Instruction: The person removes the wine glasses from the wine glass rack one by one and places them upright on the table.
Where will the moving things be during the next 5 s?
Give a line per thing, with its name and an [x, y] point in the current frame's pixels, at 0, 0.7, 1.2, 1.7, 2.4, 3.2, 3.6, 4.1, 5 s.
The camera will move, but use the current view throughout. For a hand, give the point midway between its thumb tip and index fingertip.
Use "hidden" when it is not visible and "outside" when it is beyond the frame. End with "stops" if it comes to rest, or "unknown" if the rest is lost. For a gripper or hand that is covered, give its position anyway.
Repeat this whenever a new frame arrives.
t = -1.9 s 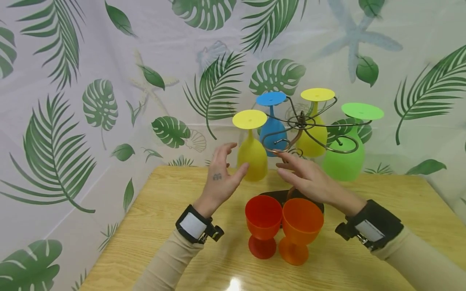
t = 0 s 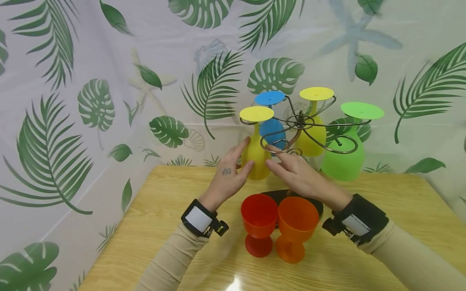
yellow plastic wine glass: [257, 148] [259, 154] [255, 159] [251, 164] [252, 174] [261, 184] [265, 189] [269, 200] [282, 213]
left hand: [258, 148] [260, 153] [255, 159] [252, 165] [252, 173] [258, 180] [260, 179] [261, 181] [274, 186]
right hand: [270, 153] [274, 159] [271, 164] [269, 169] [276, 178] [283, 184] [287, 189] [285, 198] [294, 215]

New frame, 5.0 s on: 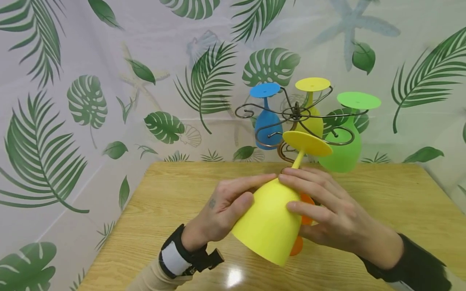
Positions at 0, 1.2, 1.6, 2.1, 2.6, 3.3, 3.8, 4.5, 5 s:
yellow plastic wine glass: [277, 209] [297, 208] [313, 203] [327, 198] [339, 190] [340, 204] [337, 210] [336, 218] [334, 220]
left hand: [269, 181] [270, 190] [289, 193] [305, 193] [320, 186] [327, 194] [325, 199] [324, 206] [319, 210]
right hand: [289, 210] [312, 206] [327, 197] [338, 193] [345, 190] [341, 202] [339, 206] [338, 211] [335, 212]

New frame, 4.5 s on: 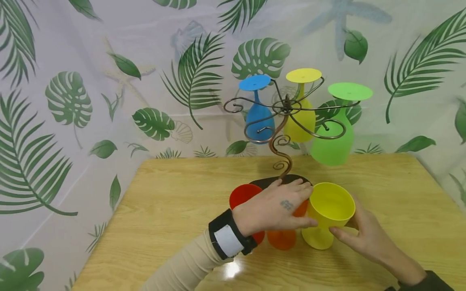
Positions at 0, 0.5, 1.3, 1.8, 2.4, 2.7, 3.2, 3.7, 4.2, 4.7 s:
left hand: [316, 201] [312, 204] [315, 204] [319, 164] [326, 142] [329, 138] [332, 137] [331, 136] [332, 139] [326, 140]
right hand: [330, 205] [328, 205] [331, 204] [368, 154] [343, 130] [340, 129] [337, 131] [338, 132] [340, 135] [334, 135]

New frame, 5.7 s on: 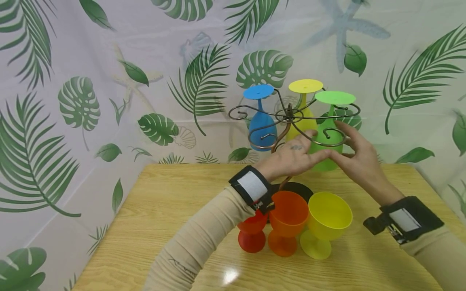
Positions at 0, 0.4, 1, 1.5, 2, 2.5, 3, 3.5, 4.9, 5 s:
green plastic wine glass: [328, 136] [335, 136] [348, 141] [350, 149] [353, 159] [346, 169] [327, 182] [315, 191] [299, 208] [297, 209]
left hand: [322, 141] [328, 140] [339, 145] [342, 153] [338, 166] [329, 176] [315, 187] [303, 194] [290, 193] [289, 194]
right hand: [328, 136] [335, 136] [346, 141] [350, 149] [355, 160] [348, 171] [333, 182] [319, 190] [310, 197] [308, 198]

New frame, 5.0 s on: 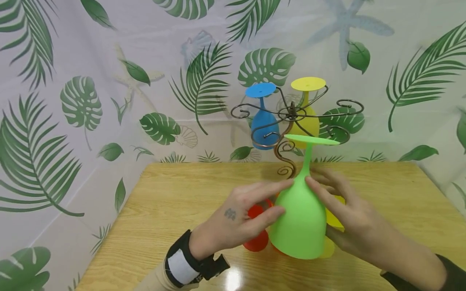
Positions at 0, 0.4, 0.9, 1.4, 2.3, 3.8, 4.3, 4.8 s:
green plastic wine glass: [301, 208] [296, 222] [295, 227] [300, 230] [316, 217] [260, 248] [258, 250] [255, 250]
left hand: [292, 193] [287, 200] [286, 196] [286, 197] [283, 195] [261, 234] [260, 233] [257, 233]
right hand: [312, 196] [305, 206] [300, 228] [307, 225] [315, 207] [266, 235] [264, 235] [262, 236]

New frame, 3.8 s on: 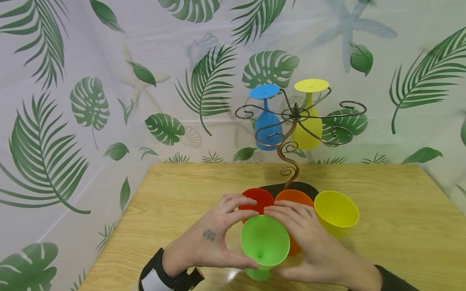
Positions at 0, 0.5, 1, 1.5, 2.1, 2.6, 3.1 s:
left hand: [264, 233] [263, 232] [260, 232] [260, 226] [262, 225] [251, 192] [251, 157]
right hand: [270, 233] [268, 234] [266, 235] [265, 231] [266, 228] [271, 206] [267, 166]

